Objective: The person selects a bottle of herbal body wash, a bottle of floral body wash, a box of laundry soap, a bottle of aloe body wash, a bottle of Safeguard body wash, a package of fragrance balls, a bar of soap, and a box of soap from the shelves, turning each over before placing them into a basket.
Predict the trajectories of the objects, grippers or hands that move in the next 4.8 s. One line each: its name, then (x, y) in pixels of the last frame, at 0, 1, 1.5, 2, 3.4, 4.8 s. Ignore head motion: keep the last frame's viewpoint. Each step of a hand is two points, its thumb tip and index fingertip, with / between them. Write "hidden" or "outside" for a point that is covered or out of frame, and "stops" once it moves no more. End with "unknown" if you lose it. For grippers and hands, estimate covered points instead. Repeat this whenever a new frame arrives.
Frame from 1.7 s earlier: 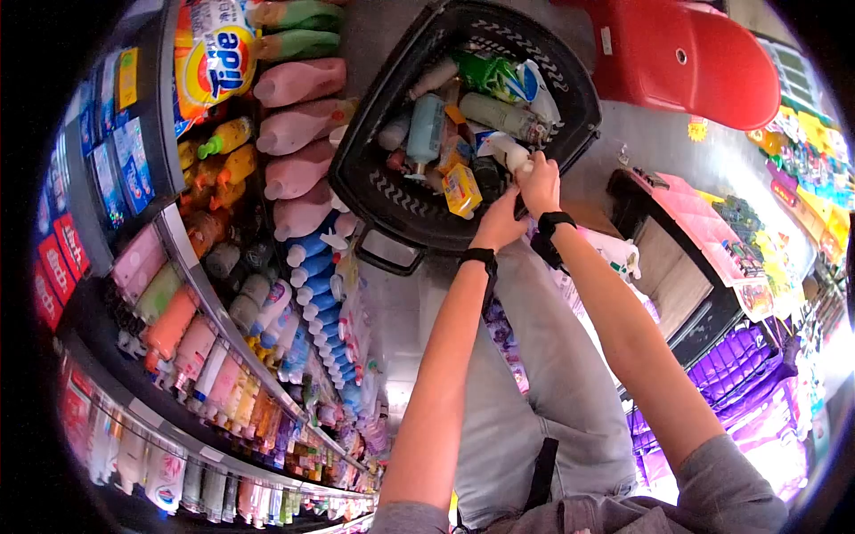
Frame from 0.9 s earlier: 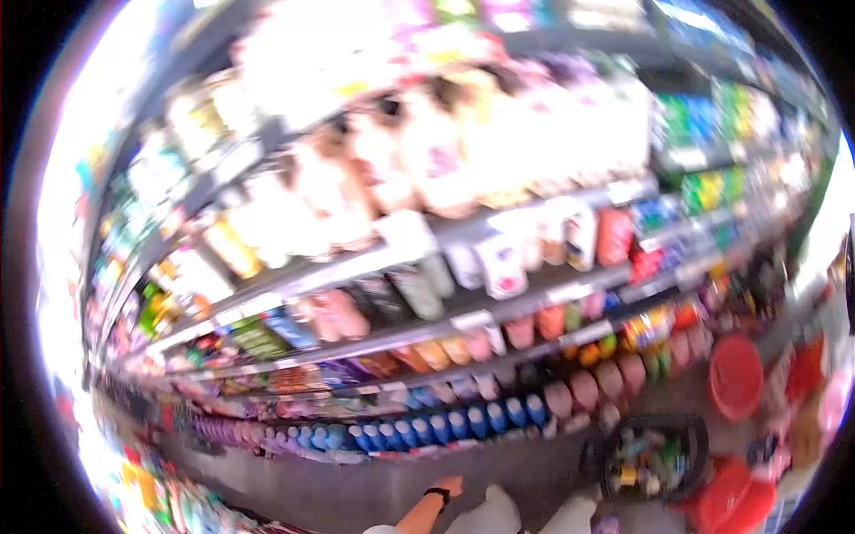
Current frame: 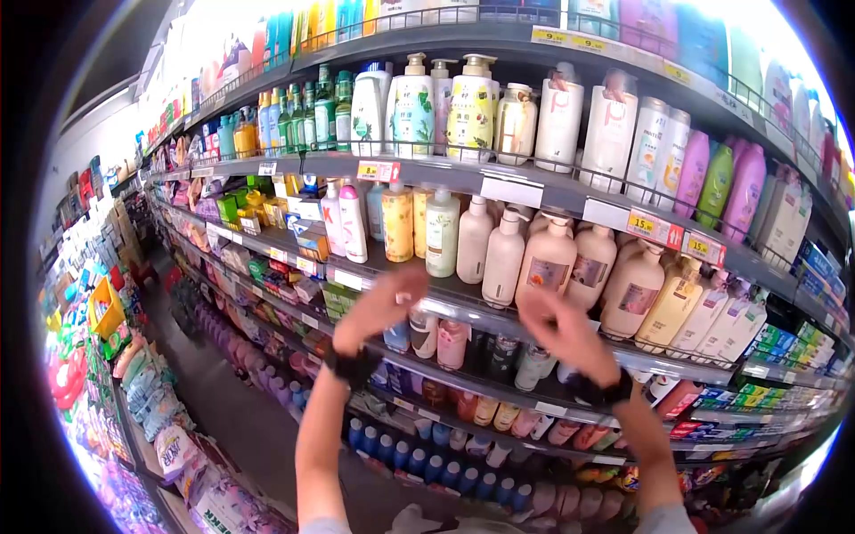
white and yellow herbal body wash pump bottle: (472, 113) (467, 95) (475, 247) (461, 382) outside outside
left hand: (418, 297)/(423, 277) (480, 140)/(442, 96) (454, 273)/(457, 203) (439, 414)/(450, 396) outside outside
right hand: (526, 318)/(526, 301) (458, 116)/(479, 100) (450, 293)/(467, 230) (462, 371)/(475, 357) outside outside

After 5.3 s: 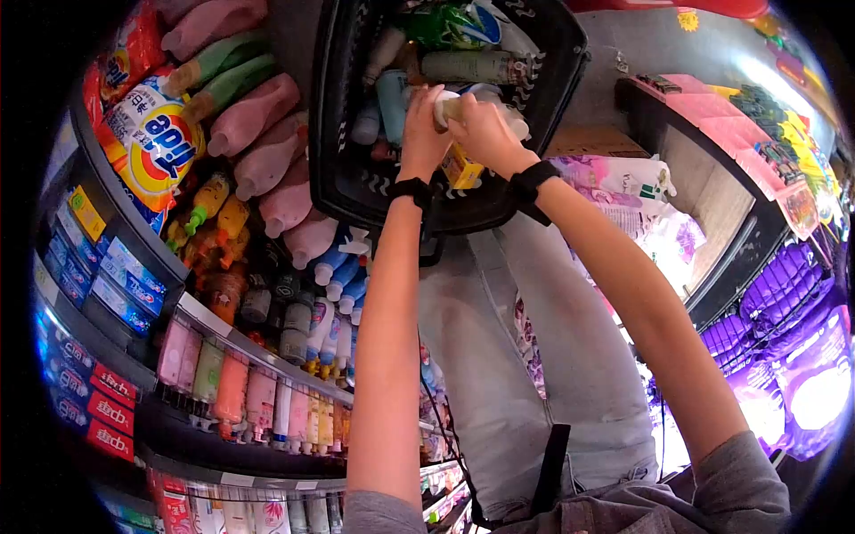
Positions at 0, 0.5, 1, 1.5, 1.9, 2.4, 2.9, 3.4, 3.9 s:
white and yellow herbal body wash pump bottle: (470, 113) (446, 93) (439, 89) (433, 85) (433, 85) (433, 85) hidden hidden hidden
left hand: (458, 121)/(447, 87) (463, 126)/(451, 88) (417, 127)/(405, 119) (421, 311)/(419, 299) (450, 382)/(436, 370) (431, 442)/(422, 436) (487, 446)/(486, 438) (496, 452)/(493, 447) (447, 494)/(443, 494)
right hand: (451, 120)/(467, 112) (475, 98)/(488, 86) (454, 91)/(451, 75) (557, 239)/(553, 224) (622, 329)/(625, 310) (591, 356)/(593, 344) (417, 368)/(413, 358) (460, 469)/(454, 465) (443, 501)/(438, 500)

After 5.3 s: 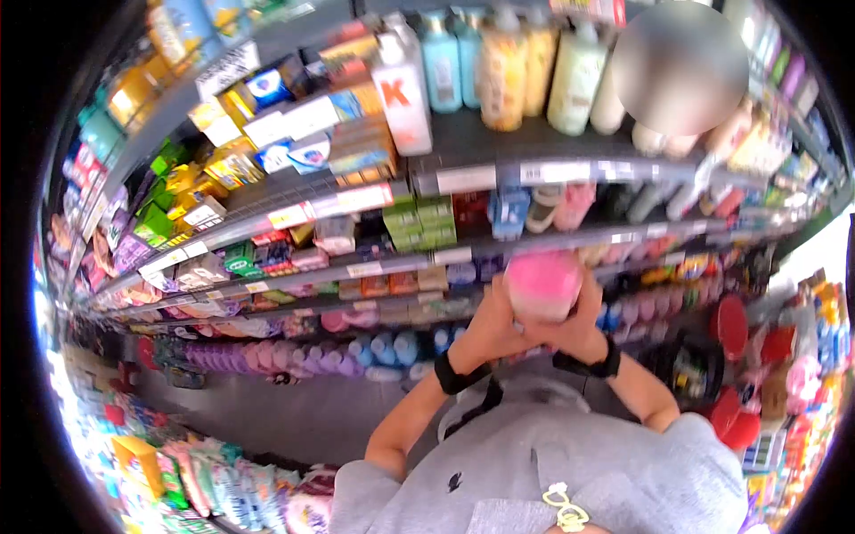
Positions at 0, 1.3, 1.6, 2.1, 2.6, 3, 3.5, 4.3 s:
white floral body wash bottle with pink cap: (542, 287) (716, 381) (751, 392) (772, 366) (777, 366) (765, 365) (732, 360) (702, 351)
left hand: (543, 324)/(532, 273) (710, 394)/(708, 391) (746, 388)/(744, 397) (763, 383)/(772, 359) (771, 373)/(771, 360) (764, 351)/(758, 369) (731, 353)/(726, 352) (688, 365)/(686, 366)
right hand: (526, 305)/(552, 268) (734, 370)/(725, 360) (769, 382)/(763, 372) (777, 367)/(773, 353) (782, 377)/(777, 363) (771, 376)/(766, 376) (739, 362)/(731, 366) (694, 360)/(691, 358)

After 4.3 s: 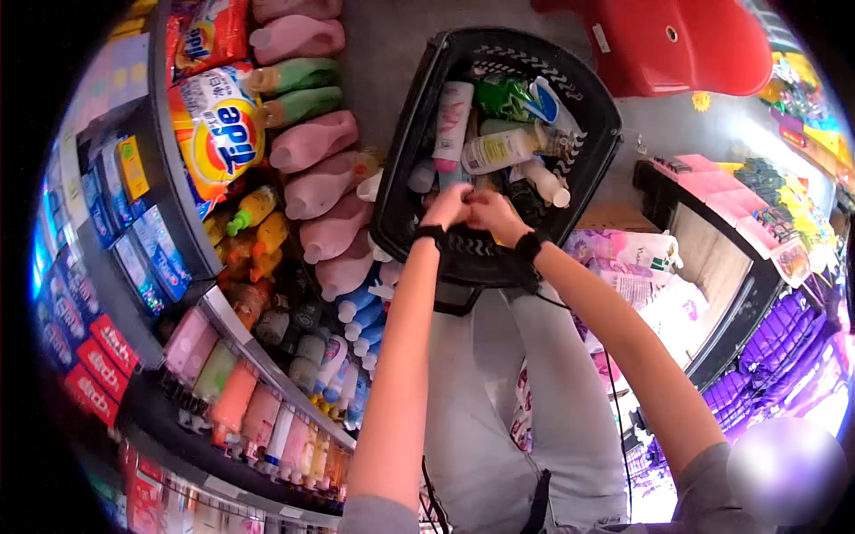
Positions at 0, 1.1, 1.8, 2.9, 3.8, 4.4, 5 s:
left hand: (478, 205)/(477, 191) (503, 468)/(499, 458) (506, 512)/(506, 505) (481, 532)/(480, 528) outside outside outside
right hand: (469, 206)/(461, 201) (619, 287)/(617, 276) (431, 452)/(428, 447) (447, 518)/(444, 515) outside outside outside

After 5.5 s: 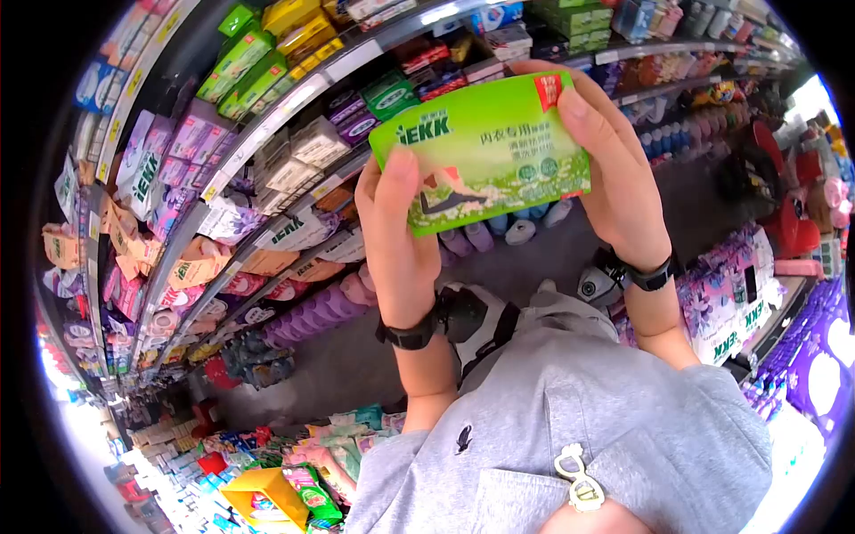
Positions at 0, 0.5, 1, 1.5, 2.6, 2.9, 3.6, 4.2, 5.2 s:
green IEKK laundry soap box: (481, 154) (607, 160) (653, 227) (673, 229) (645, 179) (663, 199) (682, 196) (643, 216) (626, 192)
left hand: (390, 178)/(403, 142) (627, 249)/(558, 70) (644, 303)/(680, 147) (638, 314)/(704, 172) (646, 251)/(628, 126) (675, 272)/(682, 130) (659, 258)/(635, 118) (641, 249)/(612, 71) (577, 161)/(631, 118)
right hand: (564, 98)/(527, 70) (715, 204)/(703, 125) (637, 313)/(760, 245) (659, 308)/(764, 248) (649, 250)/(734, 195) (652, 275)/(750, 202) (689, 266)/(740, 213) (647, 271)/(728, 192) (560, 229)/(722, 218)

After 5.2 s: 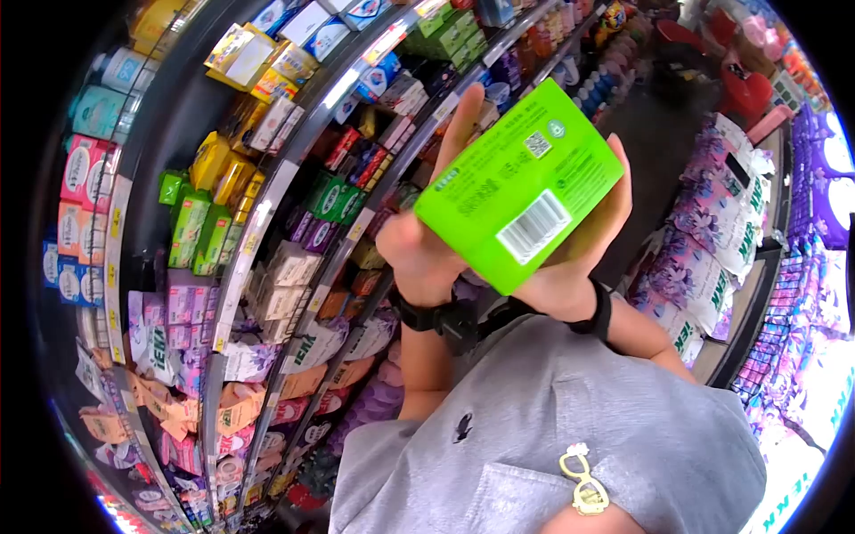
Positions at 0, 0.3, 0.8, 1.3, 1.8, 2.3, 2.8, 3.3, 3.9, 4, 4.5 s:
green IEKK laundry soap box: (520, 186) (475, 190) (511, 233) (515, 224) (526, 213) (575, 199) (662, 180) (711, 170) (677, 90) (669, 74) (743, 85)
left hand: (421, 206)/(479, 120) (371, 189)/(479, 119) (363, 180)/(512, 145) (407, 164)/(511, 151) (482, 214)/(429, 147) (506, 187)/(483, 125) (592, 141)/(600, 97) (645, 113)/(686, 110) (660, 79)/(669, 71) (677, 86)/(658, 52) (744, 105)/(732, 46)
right hand: (468, 259)/(612, 148) (498, 257)/(598, 121) (539, 263)/(561, 152) (537, 242)/(563, 153) (550, 244)/(575, 144) (602, 240)/(627, 137) (674, 210)/(711, 137) (712, 199)/(743, 140) (688, 121)/(712, 86) (714, 106)/(701, 85) (759, 101)/(743, 93)

